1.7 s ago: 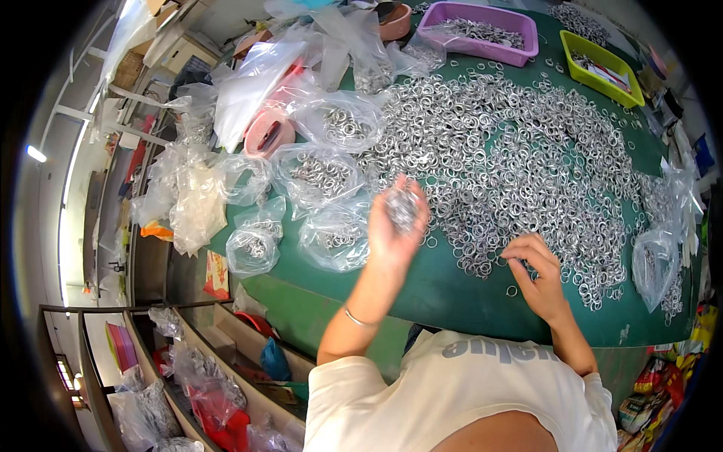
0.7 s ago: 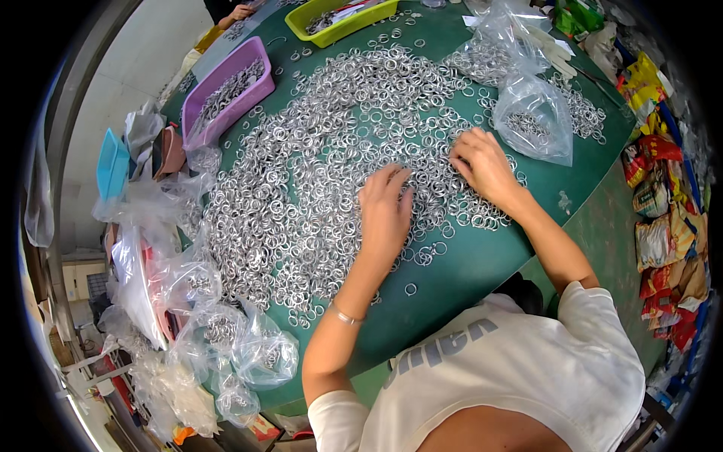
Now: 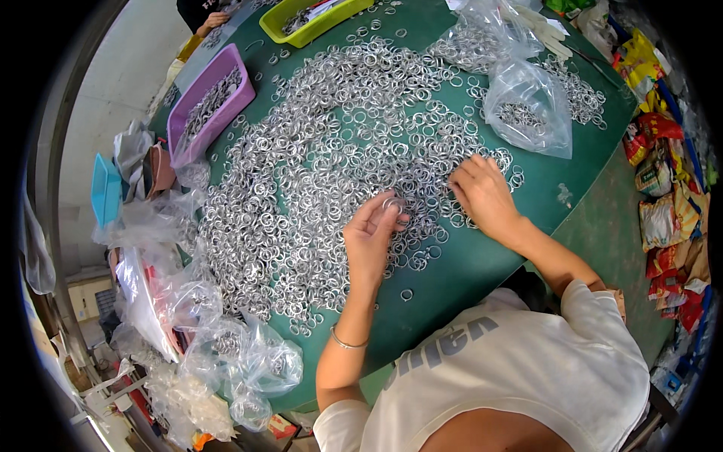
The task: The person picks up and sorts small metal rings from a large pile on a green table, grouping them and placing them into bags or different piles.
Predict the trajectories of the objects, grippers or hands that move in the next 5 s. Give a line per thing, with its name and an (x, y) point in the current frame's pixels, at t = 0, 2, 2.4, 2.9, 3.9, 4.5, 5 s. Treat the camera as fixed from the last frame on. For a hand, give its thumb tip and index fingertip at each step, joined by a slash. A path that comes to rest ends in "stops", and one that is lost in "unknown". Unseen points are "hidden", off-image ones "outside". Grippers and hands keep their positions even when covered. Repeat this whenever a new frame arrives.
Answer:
handful of silver metal rings: (392, 207) hidden hidden hidden (381, 160) (363, 140) hidden
handful of silver metal rings: hidden hidden hidden hidden (444, 103) (435, 129) hidden
left hand: (392, 208)/(389, 191) (391, 179)/(392, 156) (411, 201)/(415, 177) (420, 130)/(420, 113) (382, 153)/(391, 151) (367, 139)/(361, 132) (385, 149)/(375, 138)
right hand: (456, 186)/(459, 184) (465, 119)/(454, 113) (472, 192)/(452, 169) (439, 127)/(444, 122) (432, 106)/(442, 101) (436, 129)/(435, 123) (426, 141)/(431, 127)

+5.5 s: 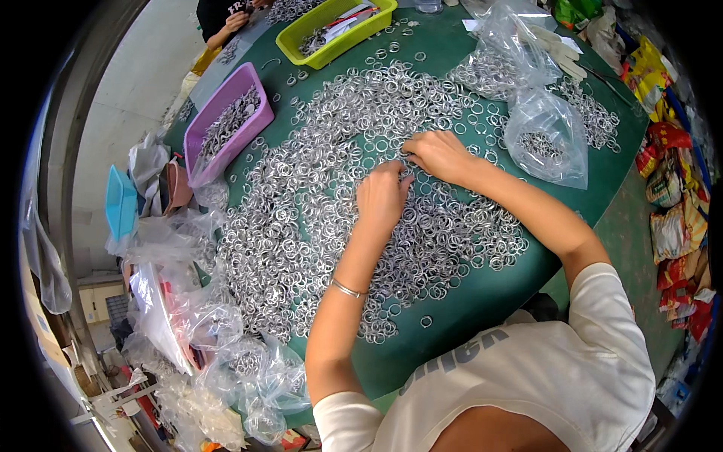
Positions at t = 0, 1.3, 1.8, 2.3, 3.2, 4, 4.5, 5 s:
handful of silver metal rings: hidden hidden (332, 221) (387, 241) hidden (383, 264) hidden hidden
handful of silver metal rings: hidden (437, 161) (420, 197) (445, 200) (456, 193) (447, 207) (441, 219) (415, 202)
left hand: (406, 175)/(399, 169) (347, 204)/(348, 196) (344, 209)/(345, 208) (400, 236)/(401, 239) (421, 215)/(412, 212) (373, 237)/(385, 243) (361, 240)/(366, 227) (376, 228)/(374, 225)
right hand: (414, 156)/(414, 151) (415, 145)/(417, 152) (408, 209)/(416, 201) (429, 216)/(434, 209) (446, 197)/(453, 190) (428, 217)/(435, 212) (414, 209)/(417, 217) (408, 209)/(411, 205)

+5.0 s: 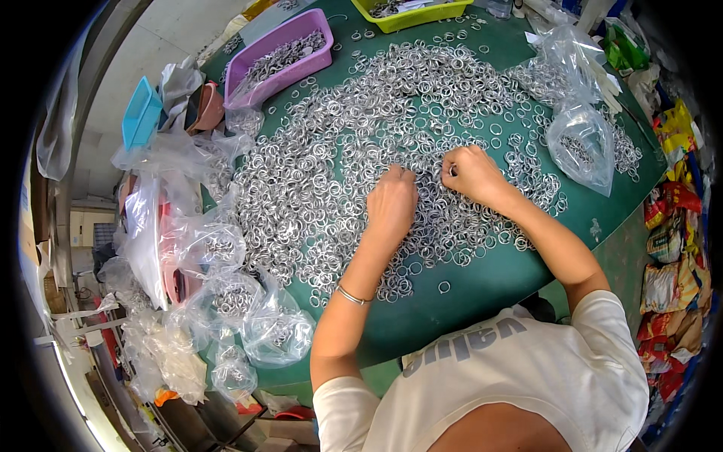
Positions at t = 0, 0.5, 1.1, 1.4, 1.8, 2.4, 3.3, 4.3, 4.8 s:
handful of silver metal rings: hidden hidden (390, 211) (377, 212) (355, 160) (362, 152) (405, 226) (357, 174) (405, 245)
handful of silver metal rings: (454, 171) hidden hidden hidden hidden (411, 136) (411, 220) (451, 137) (455, 193)
left hand: (412, 185)/(409, 182) (385, 184)/(388, 185) (391, 185)/(404, 192) (371, 182)/(385, 187) (360, 156)/(359, 150) (367, 152)/(361, 144) (395, 179)/(424, 199) (366, 169)/(360, 164) (403, 217)/(410, 228)
right hand: (446, 176)/(449, 173) (436, 163)/(436, 153) (439, 163)/(437, 159) (436, 174)/(434, 171) (442, 132)/(443, 135) (411, 140)/(416, 138) (416, 223)/(413, 218) (433, 111)/(432, 125) (444, 162)/(434, 178)

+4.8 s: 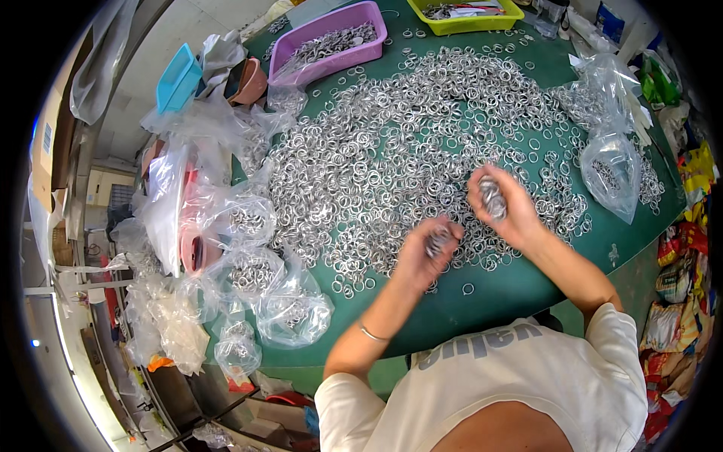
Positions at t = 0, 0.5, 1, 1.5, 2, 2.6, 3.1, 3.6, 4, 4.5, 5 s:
handful of silver metal rings: (437, 242) (456, 270) (376, 292) (234, 218) hidden hidden hidden hidden hidden hidden hidden
handful of silver metal rings: (493, 198) (461, 265) hidden hidden hidden hidden hidden hidden hidden hidden hidden
small bunch of silver rings: hidden hidden hidden hidden hidden hidden (403, 237) hidden hidden hidden (429, 241)
small bunch of silver rings: hidden hidden hidden hidden hidden (471, 221) (479, 200) (483, 200) (486, 201) (485, 208) (484, 215)
left hand: (440, 215)/(445, 227) (447, 232)/(463, 230) (366, 275)/(373, 260) (206, 217)/(220, 210) (405, 245)/(396, 216) (432, 230)/(427, 215) (412, 232)/(411, 226) (421, 232)/(425, 226) (417, 235)/(420, 230) (415, 233)/(416, 229) (435, 235)/(441, 221)
right hand: (486, 167)/(475, 181) (452, 266)/(453, 259) (469, 262)/(473, 267) (472, 265)/(475, 271) (457, 229)/(455, 206) (459, 220)/(461, 216) (479, 205)/(462, 199) (445, 218)/(449, 212) (466, 196)/(471, 197) (476, 196)/(484, 192) (463, 216)/(466, 220)

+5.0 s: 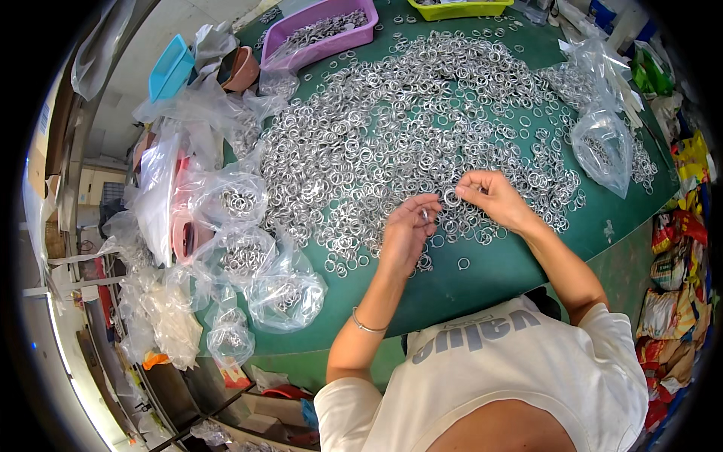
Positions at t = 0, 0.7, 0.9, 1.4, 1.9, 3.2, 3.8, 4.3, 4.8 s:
small bunch of silver rings: (424, 216) (425, 227) (425, 229) (421, 240) (394, 276) (415, 284) hidden hidden hidden
small bunch of silver rings: (478, 189) (473, 212) (474, 211) (474, 209) hidden hidden hidden hidden hidden
single silver metal ring: (451, 197) (446, 208) (445, 209) (451, 216) (449, 272) (438, 268) (646, 182) hidden hidden
left hand: (429, 209)/(435, 195) (443, 211)/(443, 209) (443, 210)/(443, 207) (448, 224)/(449, 219) (409, 258)/(410, 249) (435, 269)/(435, 264) (447, 255)/(449, 245) (417, 245)/(430, 228) (446, 218)/(442, 210)
right hand: (457, 190)/(460, 195) (452, 213)/(459, 209) (450, 214)/(456, 210) (456, 212)/(458, 217) (453, 269)/(460, 266) (444, 267)/(450, 268) (641, 177)/(639, 180) (568, 185)/(561, 185) (496, 223)/(493, 216)

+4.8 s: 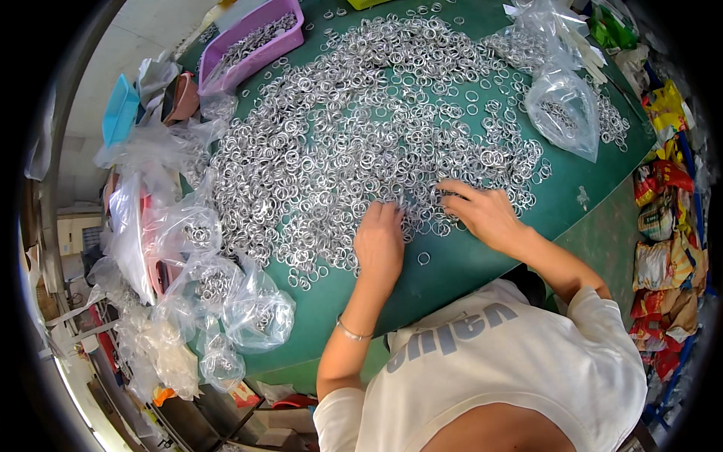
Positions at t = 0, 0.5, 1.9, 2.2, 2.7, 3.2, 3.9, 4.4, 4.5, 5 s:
small bunch of silver rings: hidden hidden hidden (469, 138) (456, 189) (445, 142) stops
small bunch of silver rings: hidden hidden (547, 153) (544, 152) (538, 152) (521, 145) (546, 132) hidden hidden hidden
left hand: (399, 213)/(394, 206) (373, 219)/(369, 198) (476, 153)/(472, 139) (470, 137)/(471, 126) (466, 160)/(476, 164) (456, 137)/(455, 134) (475, 126)/(471, 125) (462, 137)/(461, 133) (458, 142)/(455, 137) (461, 147)/(460, 124)
right hand: (454, 211)/(449, 203) (505, 146)/(503, 135) (541, 141)/(541, 153) (508, 154)/(509, 154) (533, 135)/(529, 143) (512, 142)/(515, 144) (530, 124)/(530, 136) (553, 126)/(553, 124) (538, 142)/(537, 144) (536, 136)/(537, 136)

